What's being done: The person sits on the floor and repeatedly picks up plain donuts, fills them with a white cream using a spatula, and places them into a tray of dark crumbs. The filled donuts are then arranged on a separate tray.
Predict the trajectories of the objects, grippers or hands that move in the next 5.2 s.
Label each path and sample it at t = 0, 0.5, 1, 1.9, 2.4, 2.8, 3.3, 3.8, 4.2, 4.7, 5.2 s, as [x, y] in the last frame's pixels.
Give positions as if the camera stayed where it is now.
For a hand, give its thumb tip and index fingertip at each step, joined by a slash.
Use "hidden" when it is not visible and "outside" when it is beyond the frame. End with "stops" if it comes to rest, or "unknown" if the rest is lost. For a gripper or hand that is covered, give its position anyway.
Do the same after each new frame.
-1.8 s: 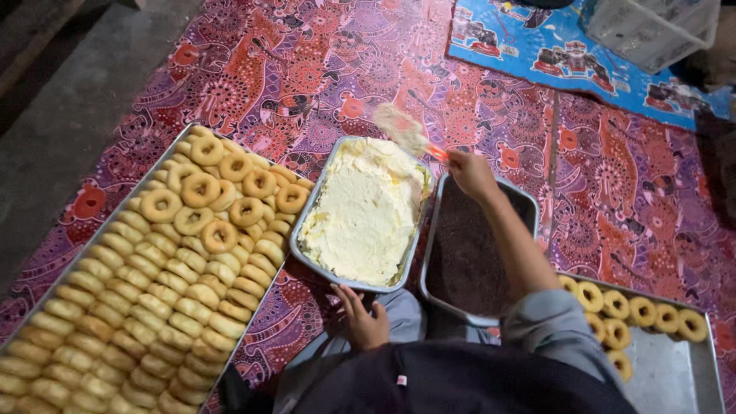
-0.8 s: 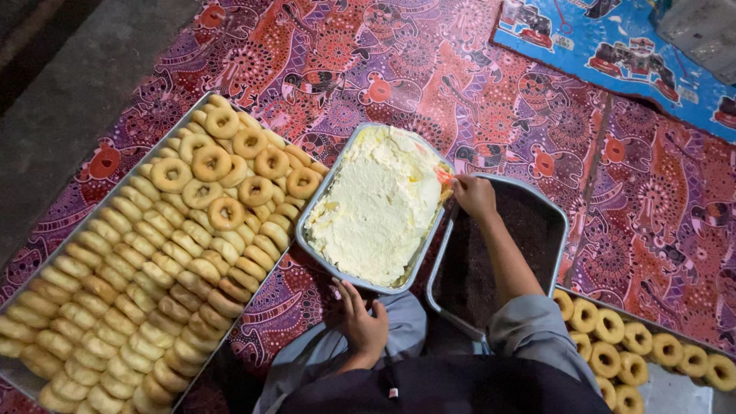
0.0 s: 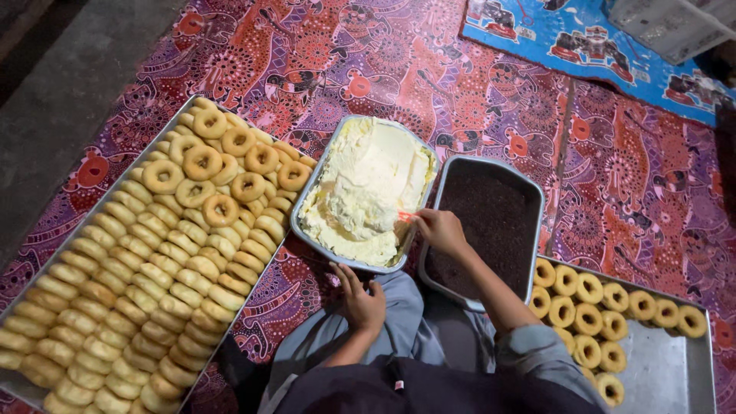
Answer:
spatula with orange handle: [391, 214] [380, 234] [378, 218] [391, 215] [311, 203] [304, 192] stops
golden ring donut: [220, 210] [220, 210] [220, 210] [220, 210] [226, 207] [192, 190] [338, 254] [350, 210] [340, 218] [345, 237] [362, 249]
pale golden ring donut: [194, 191] [194, 191] [194, 191] [194, 191] [194, 191] [190, 196] [301, 253] [311, 262] [314, 251] [325, 252] [348, 249]
left hand: [372, 282]/[338, 263] [370, 279]/[337, 261] [372, 281]/[340, 262] [341, 287]/[320, 272] [224, 216]/[212, 216] [204, 190]/[166, 199] [307, 250]/[294, 243] [295, 252]/[317, 250] [295, 244]/[310, 234] [305, 245]/[325, 234] [330, 243]/[349, 234]
right hand: [413, 218]/[414, 215] [405, 264]/[394, 243] [402, 249]/[392, 229] [407, 252]/[400, 234] [319, 182]/[313, 167] [299, 195]/[308, 164] [346, 244]/[349, 240] [354, 228]/[347, 216] [338, 243]/[343, 229] [344, 257]/[345, 243] [363, 267]/[360, 254]

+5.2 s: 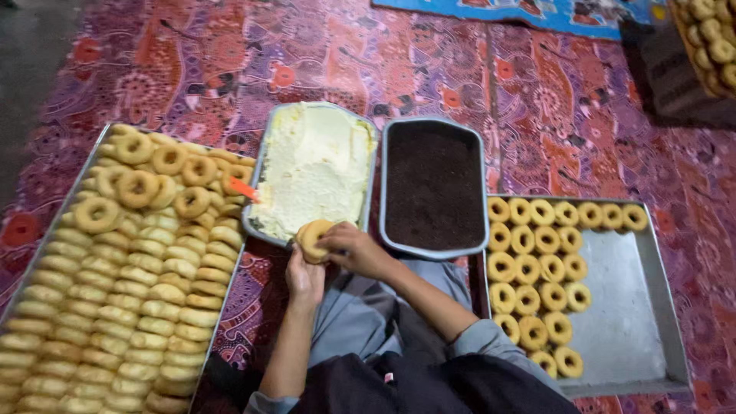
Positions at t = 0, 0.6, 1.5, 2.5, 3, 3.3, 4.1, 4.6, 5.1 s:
golden ring donut: [319, 239] [452, 224] [588, 301] hidden hidden hidden hidden hidden hidden
pale golden ring donut: [308, 244] [424, 216] [593, 293] [581, 324] stops
golden ring donut: [95, 214] [95, 214] [95, 214] [95, 214] [99, 188] [154, 192] [334, 274] [300, 205] [295, 217]
golden ring donut: [137, 189] [137, 189] [137, 189] [137, 189] [137, 189] [154, 197] [321, 276] [274, 267] [280, 259]
left hand: [294, 243]/[311, 229] [418, 222]/[416, 223] [399, 218]/[393, 203] [143, 259]/[142, 261] [106, 188]/[80, 198] [161, 192]/[125, 191] [301, 263]/[325, 255] [253, 268]/[269, 255] [258, 261]/[273, 246]
right hand: [330, 258]/[323, 245] [468, 223]/[464, 214] [591, 295]/[600, 295] [521, 276]/[545, 273] [482, 255]/[489, 247] [446, 248]/[451, 237] [340, 288]/[342, 261] [311, 223]/[301, 213] [304, 227]/[297, 217]

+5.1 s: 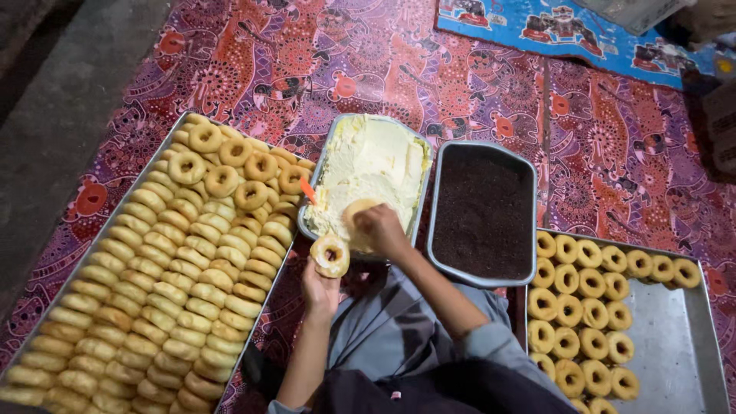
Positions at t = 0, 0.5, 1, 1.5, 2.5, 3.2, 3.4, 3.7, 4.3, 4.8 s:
golden ring donut: [361, 217] [352, 235] [471, 234] [506, 244] outside hidden hidden hidden hidden hidden
golden ring donut: [330, 255] [340, 258] [418, 256] [464, 228] [655, 406] [629, 392] hidden hidden hidden hidden
golden brown ring donut: [251, 195] [251, 195] [251, 195] [251, 195] [251, 195] [251, 195] [251, 195] [245, 190] [255, 194] [389, 247]
pale golden ring donut: [221, 181] [221, 181] [221, 181] [221, 181] [221, 181] [221, 181] [221, 181] [221, 181] [245, 200] [340, 268]
left hand: [306, 254]/[322, 241] [318, 251]/[340, 239] [405, 243]/[418, 243] [460, 227]/[459, 229] [429, 258]/[426, 239] [316, 282]/[302, 272] [261, 271]/[245, 267] [240, 195]/[229, 210] [261, 196]/[236, 207] [323, 258]/[338, 243]
right hand: [359, 228]/[354, 218] [365, 251]/[357, 237] [464, 243]/[469, 234] [516, 250]/[513, 238] [651, 398]/[666, 401] [620, 381]/[634, 376] [638, 377]/[665, 384] [561, 301]/[581, 301] [415, 248]/[417, 236] [391, 256]/[401, 235]

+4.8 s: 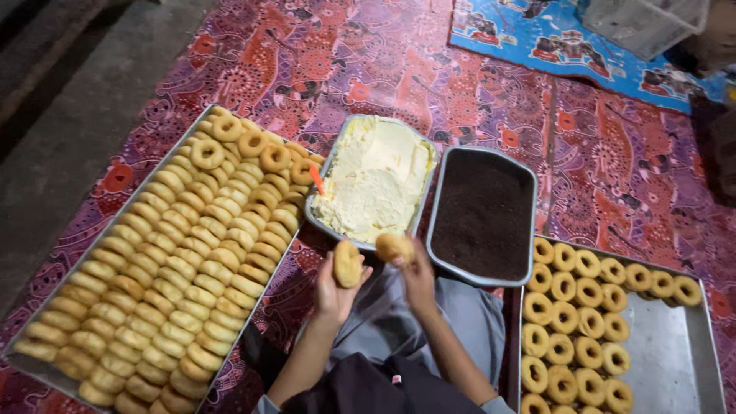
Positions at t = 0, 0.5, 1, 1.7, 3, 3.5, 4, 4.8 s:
golden brown ring donut: [394, 247] [367, 205] [354, 223] [483, 246] [650, 312] hidden hidden hidden
pale golden ring donut: [346, 263] [324, 256] [334, 256] [447, 245] [646, 306] [641, 301] [630, 305] [630, 305]
pale golden ring donut: [207, 153] [207, 153] [207, 153] [207, 153] [207, 153] [207, 153] [196, 146] [328, 211]
golden ring donut: [227, 128] [227, 128] [227, 128] [227, 128] [227, 128] [227, 128] [227, 128] [319, 225]
left hand: [330, 254]/[345, 241] [301, 255]/[318, 247] [314, 253]/[331, 241] [445, 248]/[443, 243] [422, 257]/[424, 244] [280, 259]/[274, 252] [197, 152]/[166, 157] [319, 225]/[306, 210]
right hand: [397, 257]/[408, 238] [365, 223]/[359, 213] [359, 237]/[352, 225] [478, 253]/[480, 247] [658, 302]/[661, 302] [646, 287]/[687, 295] [567, 295]/[585, 291] [407, 253]/[416, 230]

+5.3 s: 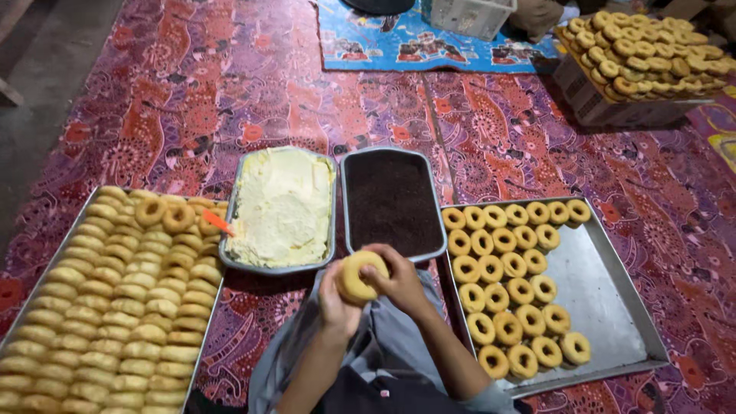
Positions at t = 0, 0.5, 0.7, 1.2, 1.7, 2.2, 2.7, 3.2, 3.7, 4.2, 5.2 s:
pale golden ring donut: [365, 273] [300, 285] [289, 271] [258, 247] [225, 286] [286, 254] [392, 227] [426, 222] [465, 233] [585, 236] hidden
golden ring donut: [352, 284] [297, 296] [268, 306] [271, 307] [269, 307] [284, 289] [360, 264] [393, 242] [452, 242] [579, 245] [565, 244]
golden brown ring donut: [212, 222] [212, 222] [212, 222] [212, 222] [212, 222] [212, 222] [212, 222] [212, 222] hidden hidden [148, 224]
golden brown ring donut: [178, 217] [178, 217] [178, 217] [178, 217] [178, 217] [178, 217] [178, 217] [178, 217] [178, 217] [169, 222] [151, 233]
left hand: [331, 263]/[346, 258] [274, 283]/[285, 282] [235, 305]/[262, 289] [244, 311]/[262, 296] [243, 300]/[263, 284] [254, 288]/[276, 273] [345, 253]/[358, 248] [383, 236]/[389, 240] [410, 245]/[407, 241] [271, 275]/[258, 268] [162, 232]/[127, 246]
right hand: [367, 266]/[371, 244] [322, 290]/[319, 264] [320, 269]/[313, 260] [283, 268]/[271, 261] [269, 292]/[256, 284] [304, 281]/[295, 270] [392, 247]/[393, 239] [433, 237]/[431, 227] [464, 251]/[464, 242] [585, 235]/[587, 235] [524, 262]/[534, 248]

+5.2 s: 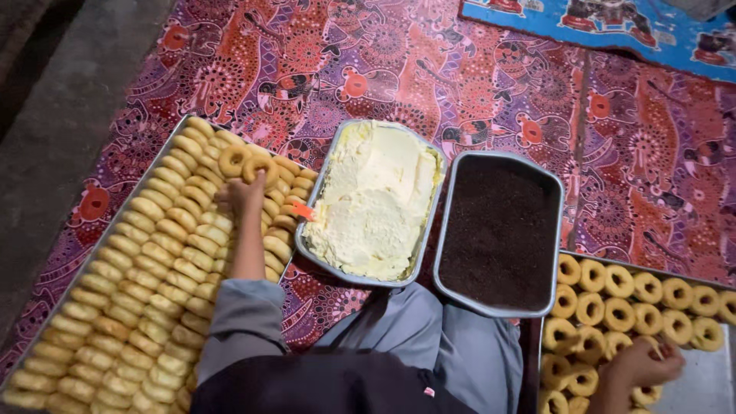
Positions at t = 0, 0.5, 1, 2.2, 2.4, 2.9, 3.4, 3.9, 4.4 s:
golden brown ring donut: [260, 170] [365, 294] [334, 259] [410, 269] [484, 265] [512, 263] [539, 278] [717, 370] hidden
golden brown ring donut: [259, 177] [352, 304] [321, 293] [387, 273] [434, 269] [467, 252] [548, 272] [733, 364] [713, 317]
left hand: [263, 173]/[230, 178] [366, 306]/[336, 292] [295, 278]/[314, 275] [385, 273]/[391, 257] [422, 265]/[431, 261] [455, 246]/[459, 256] [502, 267]/[492, 249] [407, 285]/[407, 271] [273, 285]/[272, 280]
right hand: [652, 343]/[675, 334] [387, 300]/[380, 287] [338, 282]/[335, 270] [418, 291]/[417, 276] [477, 272]/[484, 265] [519, 274]/[521, 263] [554, 288]/[553, 282] outside/[733, 359] outside

